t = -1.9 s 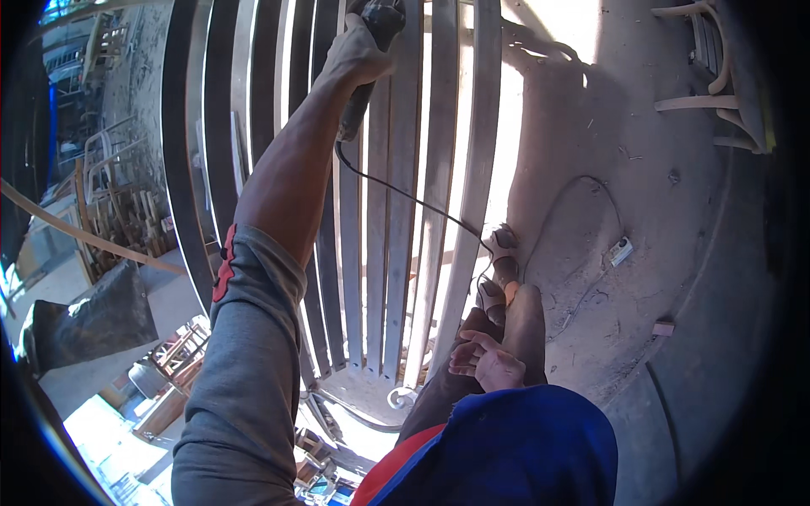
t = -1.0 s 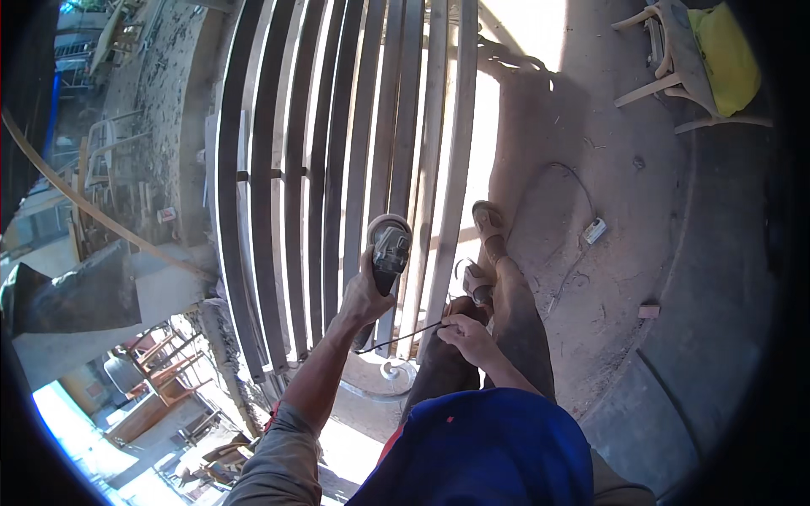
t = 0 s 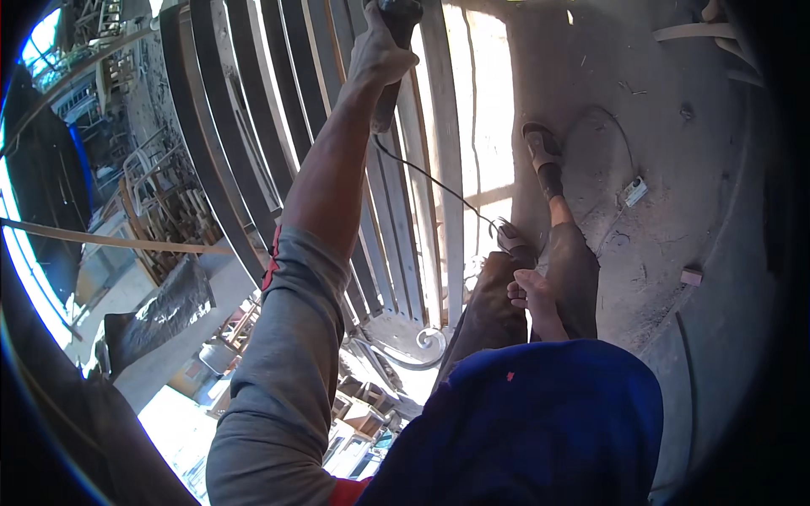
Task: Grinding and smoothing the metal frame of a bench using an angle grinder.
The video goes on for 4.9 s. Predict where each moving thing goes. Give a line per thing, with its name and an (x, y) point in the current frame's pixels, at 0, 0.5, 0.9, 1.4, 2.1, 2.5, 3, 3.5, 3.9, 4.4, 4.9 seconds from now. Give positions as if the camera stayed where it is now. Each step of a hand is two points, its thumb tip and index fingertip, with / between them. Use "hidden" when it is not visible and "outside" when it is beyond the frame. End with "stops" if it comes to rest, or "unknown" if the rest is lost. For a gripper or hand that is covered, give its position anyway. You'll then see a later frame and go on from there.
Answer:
corded angle grinder: (395, 38) (417, 47) (388, 80) (432, 224) (437, 342) (461, 365) (494, 375) (529, 374) (519, 357) (430, 336) (378, 339)
left hand: (405, 58)/(371, 4) outside (409, 35)/(389, 7) (426, 260)/(420, 210) (451, 370)/(438, 352) (482, 388)/(476, 374) (504, 387)/(513, 385) (533, 380)/(550, 384) (515, 374)/(543, 371) (431, 359)/(454, 347) (387, 354)/(404, 339)
right hand: (520, 275)/(514, 277) (521, 281)/(513, 284) (520, 271)/(512, 271) (512, 286)/(506, 286) (530, 302)/(530, 301) (519, 293)/(524, 280) (540, 195)/(530, 172) (485, 166)/(473, 160) (504, 177)/(478, 165) (424, 345)/(434, 328) (372, 355)/(380, 336)

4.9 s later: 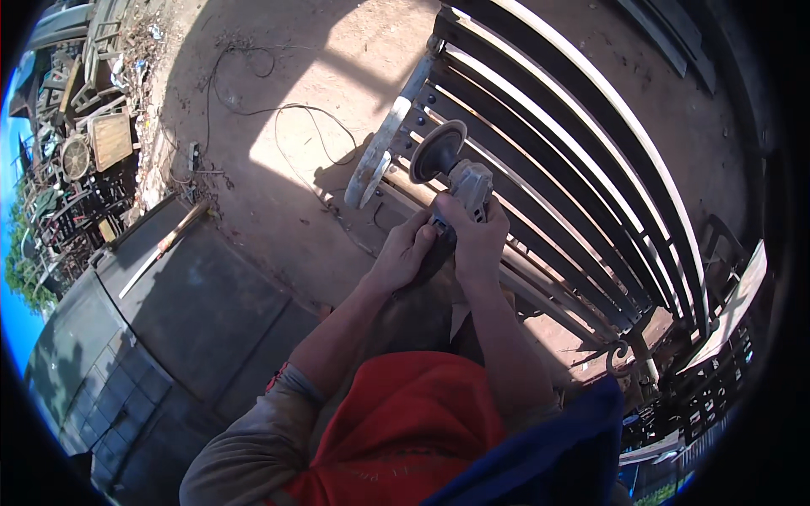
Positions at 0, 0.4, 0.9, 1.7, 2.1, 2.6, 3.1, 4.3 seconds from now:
corded angle grinder: (453, 196) (450, 142) (416, 118) (426, 137) (417, 98) (510, 145) (502, 123) (517, 148)
left hand: (434, 226)/(437, 229) (456, 200)/(418, 138) (425, 163)/(409, 121) (427, 188)/(408, 137) (448, 148)/(403, 88) (498, 220)/(477, 132) (497, 197)/(476, 107) (512, 213)/(488, 135)
right hand: (440, 203)/(456, 200) (427, 143)/(456, 150) (389, 119)/(400, 110) (411, 124)/(412, 136) (394, 81)/(393, 96) (512, 132)/(492, 127) (513, 96)/(483, 98) (501, 143)/(489, 143)

